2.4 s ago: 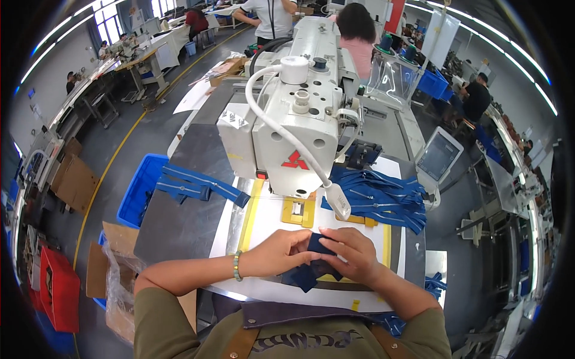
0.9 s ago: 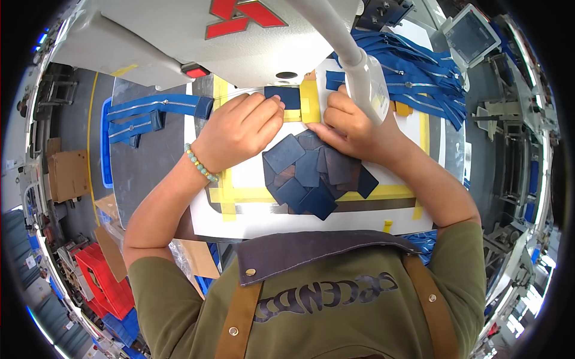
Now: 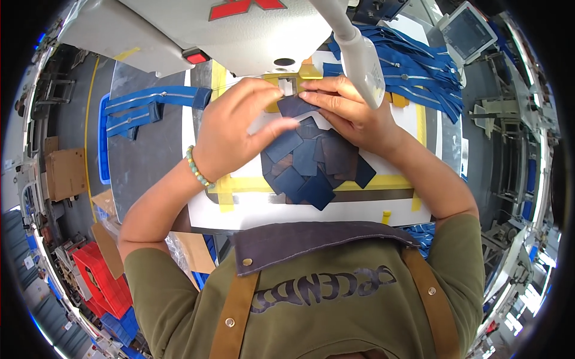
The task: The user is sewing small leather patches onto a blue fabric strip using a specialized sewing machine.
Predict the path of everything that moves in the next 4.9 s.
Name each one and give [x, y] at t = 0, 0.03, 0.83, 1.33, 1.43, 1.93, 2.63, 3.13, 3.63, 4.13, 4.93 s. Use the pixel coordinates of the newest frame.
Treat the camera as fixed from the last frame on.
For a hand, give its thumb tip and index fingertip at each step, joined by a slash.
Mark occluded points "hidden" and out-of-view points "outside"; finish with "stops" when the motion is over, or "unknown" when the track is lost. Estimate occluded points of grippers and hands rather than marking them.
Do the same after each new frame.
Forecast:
dark blue leather patch: [295, 106] [296, 106] [282, 87] [284, 87] [285, 86] [285, 86] [280, 88] [285, 84] stops
left hand: [289, 118]/[282, 95] [291, 122]/[284, 95] [263, 109]/[279, 92] [266, 106]/[276, 95] [267, 105]/[273, 97] [271, 107]/[275, 99] [258, 103]/[265, 92] [268, 107]/[277, 96] [274, 118]/[280, 96] [275, 111]/[281, 93] [272, 109]/[276, 100]
right hand: [318, 112]/[302, 100] [318, 110]/[303, 98] [310, 118]/[311, 97] [324, 89]/[321, 62] [324, 96]/[318, 69] [319, 109]/[298, 98] [312, 111]/[298, 92] [307, 113]/[291, 99] [326, 99]/[313, 79] [379, 63]/[375, 47] [379, 82]/[383, 72]

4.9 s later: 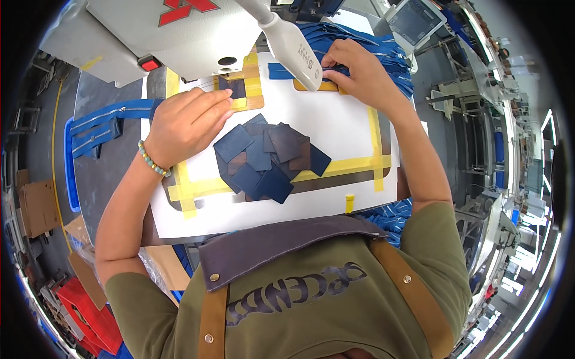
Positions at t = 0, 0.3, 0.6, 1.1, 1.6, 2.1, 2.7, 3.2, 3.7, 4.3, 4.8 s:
blue zipper strip: [349, 71] [397, 40] [451, 38] [284, 84] [282, 84] [296, 82] [294, 85] [282, 82] [280, 78] [261, 88] [263, 79]
left hand: [223, 112]/[226, 102] [222, 112]/[224, 102] [225, 112]/[224, 103] [227, 117]/[229, 104] [233, 122]/[237, 95] [235, 118]/[238, 93] [235, 117]/[235, 97] [234, 117]/[237, 96] [235, 118]/[237, 96] [217, 127]/[220, 98] [226, 134]/[232, 95]
right hand: [325, 74]/[328, 65] [413, 19]/[399, 15] [462, 8]/outside [274, 93]/[264, 79] [268, 93]/[267, 80] [266, 72]/[255, 36] [285, 90]/[281, 86] [281, 90]/[264, 88] [281, 90]/[259, 87] [280, 104]/[243, 97] [274, 105]/[248, 98]

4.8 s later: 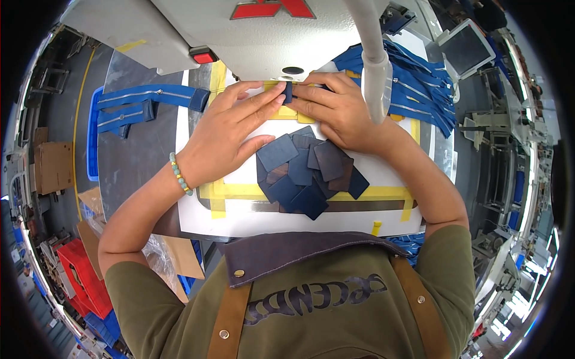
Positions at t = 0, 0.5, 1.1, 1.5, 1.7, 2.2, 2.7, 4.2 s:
blue zipper strip: [316, 89] [322, 101] [322, 101] [322, 100] [322, 100] [328, 104] [327, 102] hidden
left hand: [269, 139]/[282, 99] [268, 136]/[283, 101] [280, 132]/[288, 100] [265, 132]/[280, 102] [268, 129]/[284, 102] [271, 127]/[284, 103] [265, 124]/[287, 107] [268, 133]/[270, 114]
right hand: [322, 117]/[297, 104] [336, 107]/[314, 94] [318, 112]/[296, 99] [319, 114]/[302, 104] [322, 114]/[304, 104] [334, 116]/[308, 101] [335, 120]/[309, 101] [340, 116]/[309, 100]

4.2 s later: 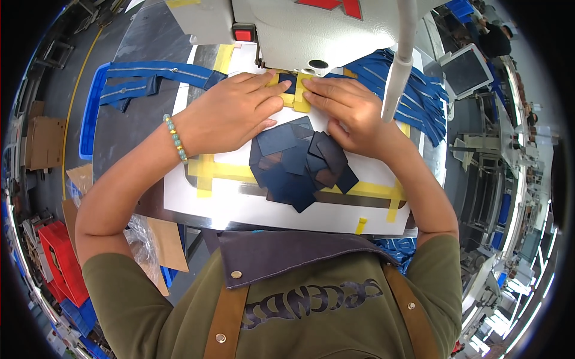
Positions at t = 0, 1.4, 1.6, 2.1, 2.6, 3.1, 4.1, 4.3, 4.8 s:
dark blue leather patch: [287, 83] [291, 89] [291, 89] [291, 89] [295, 106] [288, 103] [278, 98] [291, 93] [279, 108]
blue zipper strip: hidden hidden hidden hidden [309, 120] [350, 114] [341, 118] [355, 110] [347, 140]
blue zipper strip with leather tab: [169, 70] [168, 72] [172, 70] [180, 66] [184, 66] stops
yellow hinged sewing template: [291, 91] [289, 93] [293, 92] [298, 92] [306, 88] stops
left hand: [267, 122]/[271, 105] [248, 90]/[258, 73] [249, 86]/[262, 70] [251, 104]/[265, 90] [244, 110]/[264, 97] [289, 141]/[309, 99] [277, 96]/[271, 108] [282, 105]/[287, 98] [250, 106]/[266, 84]
right hand: [337, 114]/[309, 95] [330, 103]/[317, 89] [327, 94]/[322, 81] [339, 114]/[325, 103] [335, 134]/[326, 129] [351, 102]/[335, 101] [333, 102]/[325, 101] [354, 101]/[341, 94] [345, 131]/[318, 112]

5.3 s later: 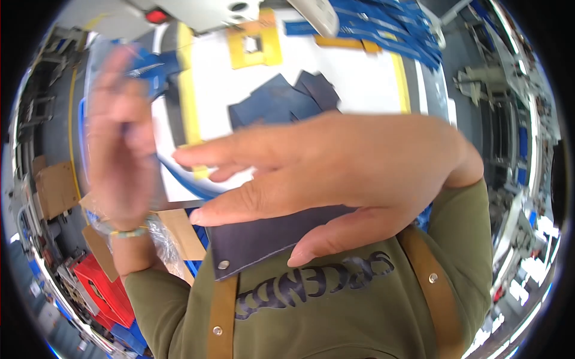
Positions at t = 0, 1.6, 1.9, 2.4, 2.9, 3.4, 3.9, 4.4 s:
dark blue leather patch: hidden [287, 91] [237, 66] [231, 48] [239, 46] [245, 42] [237, 45] [235, 47]
yellow hinged sewing template: [254, 44] [254, 44] [254, 44] [239, 49] [247, 49] [251, 44] [245, 46] [244, 50]
left hand: [94, 114]/[118, 62] [265, 113]/[275, 80] [212, 94]/[222, 76] [212, 72]/[224, 56] [220, 70]/[230, 54] [228, 67]/[227, 64] [219, 77]/[231, 60] [243, 83]/[238, 63]
right hand: [296, 254]/[210, 219] [312, 87]/[301, 78] [279, 76]/[281, 67] [272, 61]/[258, 51] [284, 57]/[267, 49] [272, 67]/[253, 57] [277, 55]/[270, 36] [281, 60]/[260, 54]

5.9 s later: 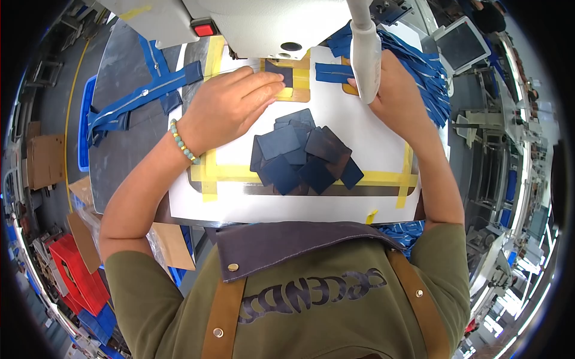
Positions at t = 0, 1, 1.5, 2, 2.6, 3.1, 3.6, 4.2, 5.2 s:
dark blue leather patch: [280, 74] [279, 76] [277, 75] [282, 75] [281, 73] [280, 76] [281, 75] [279, 76] [270, 67]
blue zipper strip: [345, 74] [345, 74] [345, 74] [345, 74] [345, 74] [344, 75] [343, 74] [351, 82] [342, 88]
left hand: [270, 102]/[282, 84] [264, 91]/[267, 77] [259, 89]/[263, 79] [270, 104]/[284, 85] [267, 105]/[287, 84] [265, 100]/[274, 87] [264, 97]/[272, 86] [264, 94]/[275, 81] [271, 110]/[279, 84]
right hand: [359, 84]/[353, 66] [323, 97]/[304, 86] [317, 96]/[302, 85] [317, 85]/[309, 67] [336, 79]/[325, 64] [355, 71]/[352, 57] [336, 84]/[332, 70] [329, 65]/[312, 51] [305, 83]/[306, 65]

